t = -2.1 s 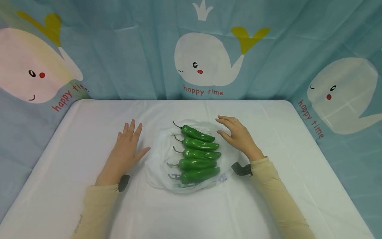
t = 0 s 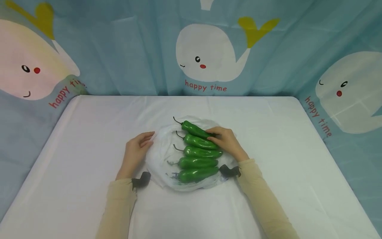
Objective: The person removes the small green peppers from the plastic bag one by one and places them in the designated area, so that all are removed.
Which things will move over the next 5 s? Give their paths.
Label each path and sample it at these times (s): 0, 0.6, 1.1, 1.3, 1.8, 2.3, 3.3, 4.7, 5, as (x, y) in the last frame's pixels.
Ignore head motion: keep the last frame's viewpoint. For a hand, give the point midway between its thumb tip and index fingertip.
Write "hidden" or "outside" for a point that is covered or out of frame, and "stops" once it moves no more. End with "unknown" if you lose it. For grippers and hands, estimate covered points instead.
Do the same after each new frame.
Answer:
green pepper: (196, 130) (198, 128) (200, 127) (200, 129) (198, 130) (198, 130) (201, 124) (229, 112) (230, 115)
right hand: (203, 136) (206, 133) (210, 131) (209, 133) (206, 135) (204, 136) (210, 129) (235, 118) (236, 119)

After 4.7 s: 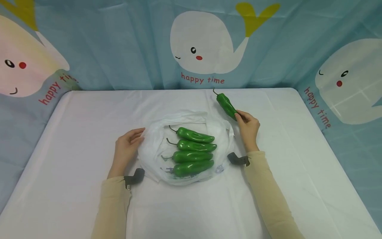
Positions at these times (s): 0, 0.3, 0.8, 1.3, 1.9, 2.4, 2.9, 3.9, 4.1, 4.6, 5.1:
right hand: (233, 112) (234, 113) (230, 116) (232, 116) (232, 115) (234, 114) (235, 111) (214, 120) (210, 125) (202, 133) (199, 137)

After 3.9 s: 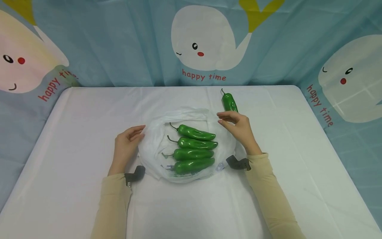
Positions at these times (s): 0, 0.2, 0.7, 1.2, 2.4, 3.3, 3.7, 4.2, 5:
green pepper: (195, 133) (195, 133) (195, 133) (195, 133) (196, 131) (196, 130) (196, 130) (196, 129) (197, 124)
right hand: (216, 118) (211, 123) (203, 131) (200, 135) (200, 135) (201, 134) (200, 134) (201, 133) (204, 128)

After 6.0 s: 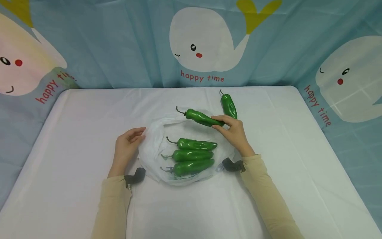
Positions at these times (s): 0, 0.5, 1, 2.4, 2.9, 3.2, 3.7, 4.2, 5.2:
green pepper: (202, 118) (213, 110) (224, 105) (242, 109) (240, 108) (241, 109) (239, 107) stops
right hand: (209, 123) (219, 116) (229, 111) (244, 114) (242, 115) (244, 117) (241, 116) (242, 116) (235, 115)

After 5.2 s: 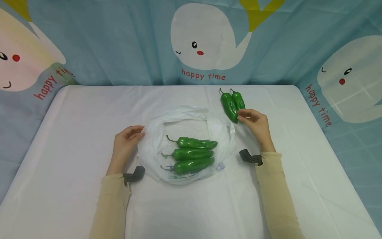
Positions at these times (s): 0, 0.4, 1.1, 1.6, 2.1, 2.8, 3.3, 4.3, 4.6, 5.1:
green pepper: (196, 143) (196, 143) (196, 143) (196, 143) (195, 142) (195, 140) (195, 134) (196, 134) stops
right hand: (236, 114) (222, 124) (206, 139) (201, 145) (201, 145) (200, 142) (200, 137) (201, 137) (201, 136) (202, 134)

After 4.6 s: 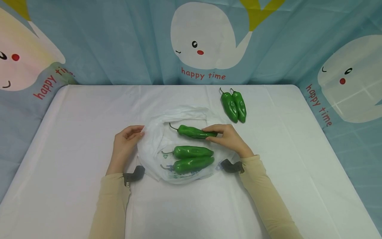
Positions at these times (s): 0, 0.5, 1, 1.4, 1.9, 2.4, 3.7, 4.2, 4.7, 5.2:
green pepper: (196, 133) (196, 131) (199, 127) (202, 123) (209, 116) (216, 110) (236, 103) (243, 100) (247, 99) (252, 101)
right hand: (201, 136) (202, 134) (206, 130) (210, 126) (216, 121) (222, 116) (241, 109) (248, 108) (251, 108) (256, 109)

